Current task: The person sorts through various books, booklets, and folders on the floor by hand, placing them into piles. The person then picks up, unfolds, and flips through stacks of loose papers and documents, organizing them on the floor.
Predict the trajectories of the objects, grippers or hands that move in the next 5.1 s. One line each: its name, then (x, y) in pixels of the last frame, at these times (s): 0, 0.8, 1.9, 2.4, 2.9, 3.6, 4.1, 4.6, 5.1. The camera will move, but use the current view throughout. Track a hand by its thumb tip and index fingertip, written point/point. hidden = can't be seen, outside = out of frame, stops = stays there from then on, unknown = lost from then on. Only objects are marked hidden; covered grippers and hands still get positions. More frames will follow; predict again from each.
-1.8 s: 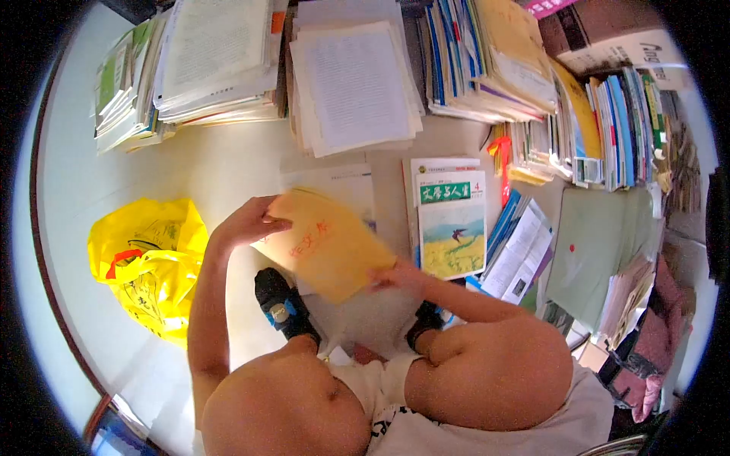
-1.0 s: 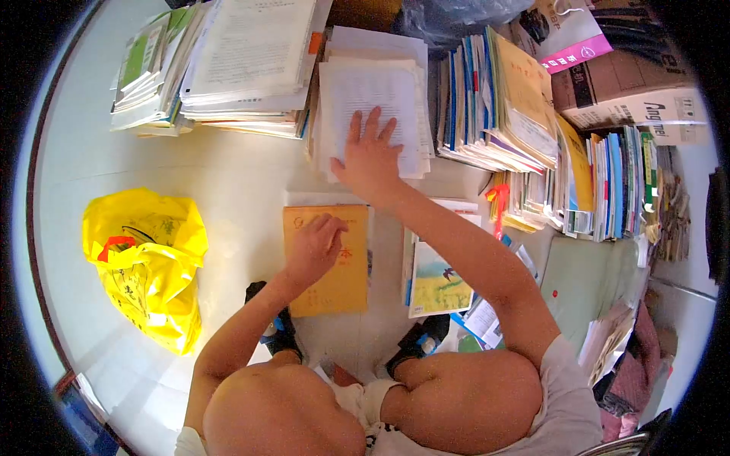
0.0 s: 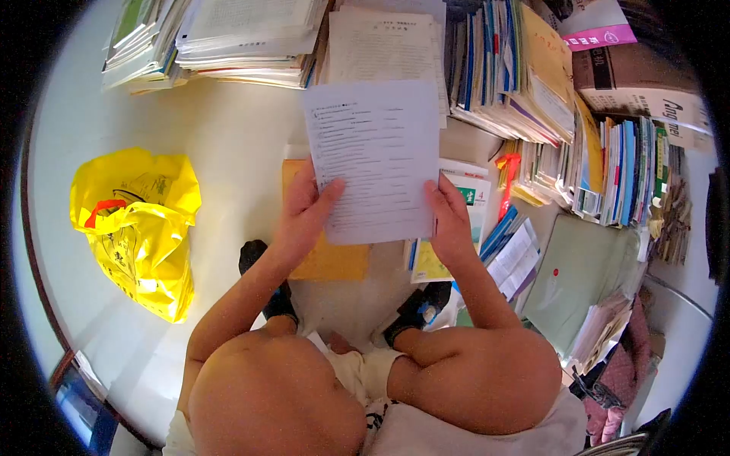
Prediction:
white folded paper booklet: (374, 162) (368, 186) (322, 228) (330, 251) (338, 193) stops
white creased printed sheet: hidden (401, 169) (432, 170) (366, 204) (357, 236) (355, 250) stops
left hand: (340, 180)/(338, 150) (351, 183)/(350, 161) (300, 203)/(302, 205) (320, 203)/(333, 197) (372, 253)/(367, 210) (373, 262)/(360, 239) (374, 264)/(362, 261) (373, 261)/(362, 260) (371, 253)/(362, 254)
right hand: (422, 185)/(414, 168) (403, 204)/(395, 196) (468, 185)/(462, 179) (411, 212)/(402, 208) (360, 258)/(369, 230) (367, 272)/(373, 245) (370, 273)/(376, 246) (370, 276)/(372, 243) (376, 248)/(374, 231)

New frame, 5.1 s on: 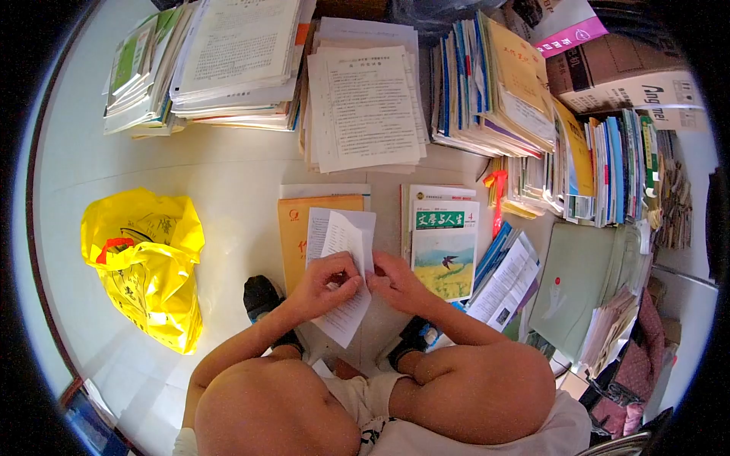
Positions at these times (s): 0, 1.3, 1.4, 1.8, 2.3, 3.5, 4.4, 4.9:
white folded paper booklet: (319, 228) (319, 228) (319, 228) (354, 261) (413, 255) (359, 270) (371, 250) (369, 248)
white creased printed sheet: (343, 277) (332, 285) (314, 281) (300, 267) (334, 276) (347, 309) stops
left hand: (361, 282)/(353, 284) (305, 291)/(306, 276) (291, 287)/(292, 274) (276, 274)/(273, 262) (290, 254)/(276, 233) (351, 257)/(333, 221) (331, 255)/(343, 232) (367, 281)/(364, 246)
right hand: (365, 277)/(363, 262) (339, 344)/(333, 336) (337, 326)/(334, 314) (363, 230)/(372, 213) (453, 202)/(455, 193) (369, 254)/(366, 234) (407, 223)/(417, 205) (379, 275)/(376, 240)

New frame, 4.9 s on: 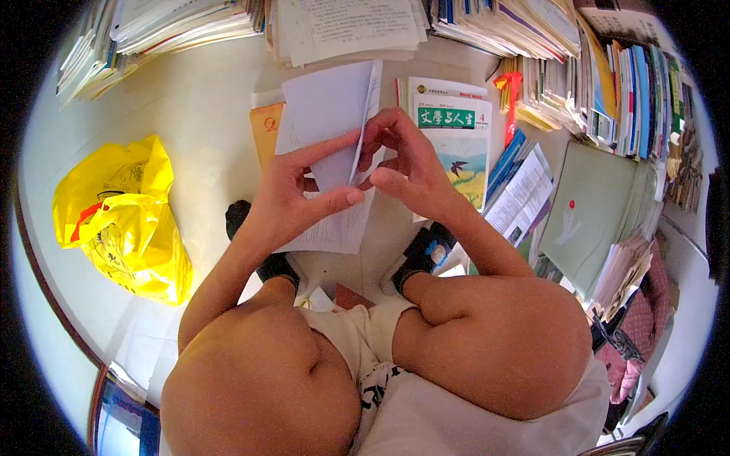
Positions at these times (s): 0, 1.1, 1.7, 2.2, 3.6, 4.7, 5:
white folded paper booklet: (336, 125) (366, 142) (349, 139) (347, 129) (458, 111) hidden hidden
white creased printed sheet: (331, 231) (331, 231) (331, 231) (331, 231) (320, 188) (329, 182) (328, 177)
left hand: (354, 190)/(349, 145) (276, 149)/(291, 158) (335, 183)/(337, 164) (346, 192)/(334, 139) (272, 193)/(258, 175) (296, 191)/(284, 177) (304, 177)/(291, 161)
right hand: (369, 179)/(364, 134) (455, 102)/(454, 87) (348, 188)/(355, 115) (344, 180)/(350, 118) (513, 127)/(533, 132) (373, 201)/(389, 174) (367, 175)/(395, 146)

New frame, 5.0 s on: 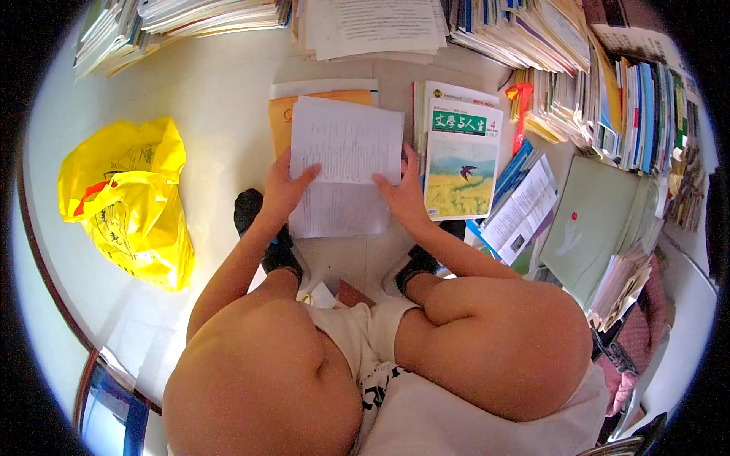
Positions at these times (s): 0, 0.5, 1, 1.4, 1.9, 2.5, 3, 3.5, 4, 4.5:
orange composition notebooks: (281, 125) (281, 125) (281, 125) (281, 125) (281, 125) (281, 125) (281, 125) (348, 175) (382, 172) (377, 180)
white creased printed sheet: (344, 169) (341, 165) (339, 169) (327, 148) (330, 157) (337, 168) (342, 162) (408, 170) (532, 243) (497, 203)
left hand: (318, 169)/(306, 153) (325, 186)/(311, 167) (306, 176)/(307, 161) (302, 176)/(293, 167) (295, 181)/(282, 166) (285, 160)/(269, 147) (295, 151)/(284, 139) (299, 145)/(274, 134) (311, 152)/(293, 137) (287, 168)/(272, 137)
right hand: (380, 173)/(409, 145) (369, 167)/(380, 156) (365, 176)/(361, 153) (368, 168)/(369, 158) (373, 163)/(374, 156) (382, 173)/(383, 162) (382, 177)/(385, 168) (449, 175)/(448, 165) (542, 267)/(537, 262) (525, 226)/(518, 223)

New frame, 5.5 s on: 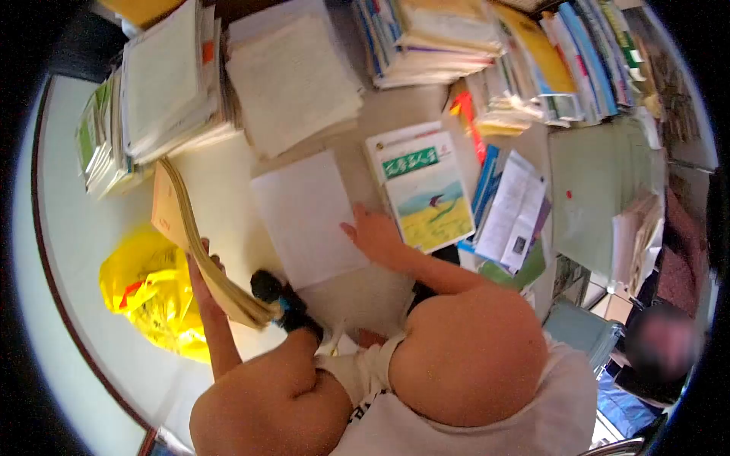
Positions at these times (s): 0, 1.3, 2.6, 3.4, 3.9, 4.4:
orange composition notebooks: (200, 251) (339, 186) outside (396, 17) stops
beige exam paper: (294, 85) (294, 85) (294, 85) (286, 82) (281, 94) (280, 92)
left hand: (190, 254)/(195, 238) (315, 222)/(300, 200) outside (278, 161)/(272, 134) (275, 157)/(272, 134) (270, 158)/(267, 138)
right hand: (352, 222)/(362, 217) (440, 6)/outside (461, 17)/outside (314, 86)/(329, 64) (308, 77)/(319, 72) (311, 75)/(315, 73)

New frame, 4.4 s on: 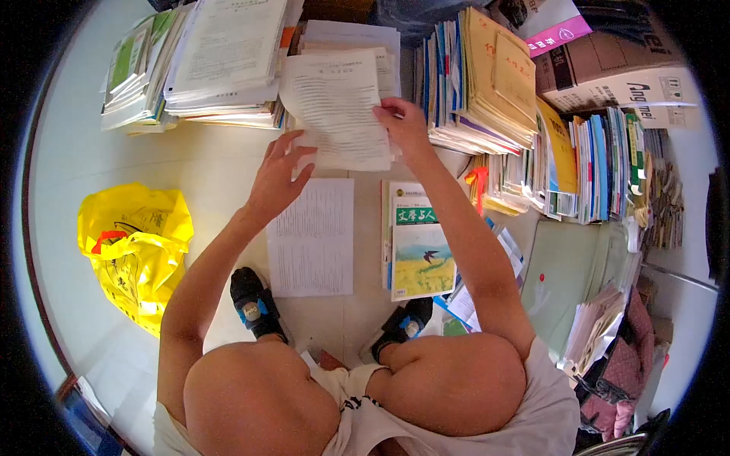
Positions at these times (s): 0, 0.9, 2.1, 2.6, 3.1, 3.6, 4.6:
beige exam paper: (336, 109) (344, 193) (368, 205) (347, 211) (350, 237) (344, 233) (342, 226)
left hand: (310, 170)/(315, 150) (310, 206)/(312, 194) (322, 212)/(312, 183) (307, 199)/(333, 189) (307, 195)/(346, 199) (313, 203)/(336, 212) (317, 210)/(344, 218)
right hand: (374, 109)/(376, 107) (384, 193)/(376, 191) (409, 187)/(400, 175) (350, 243)/(357, 228) (364, 218)/(374, 185) (361, 221)/(369, 191) (357, 225)/(361, 195)

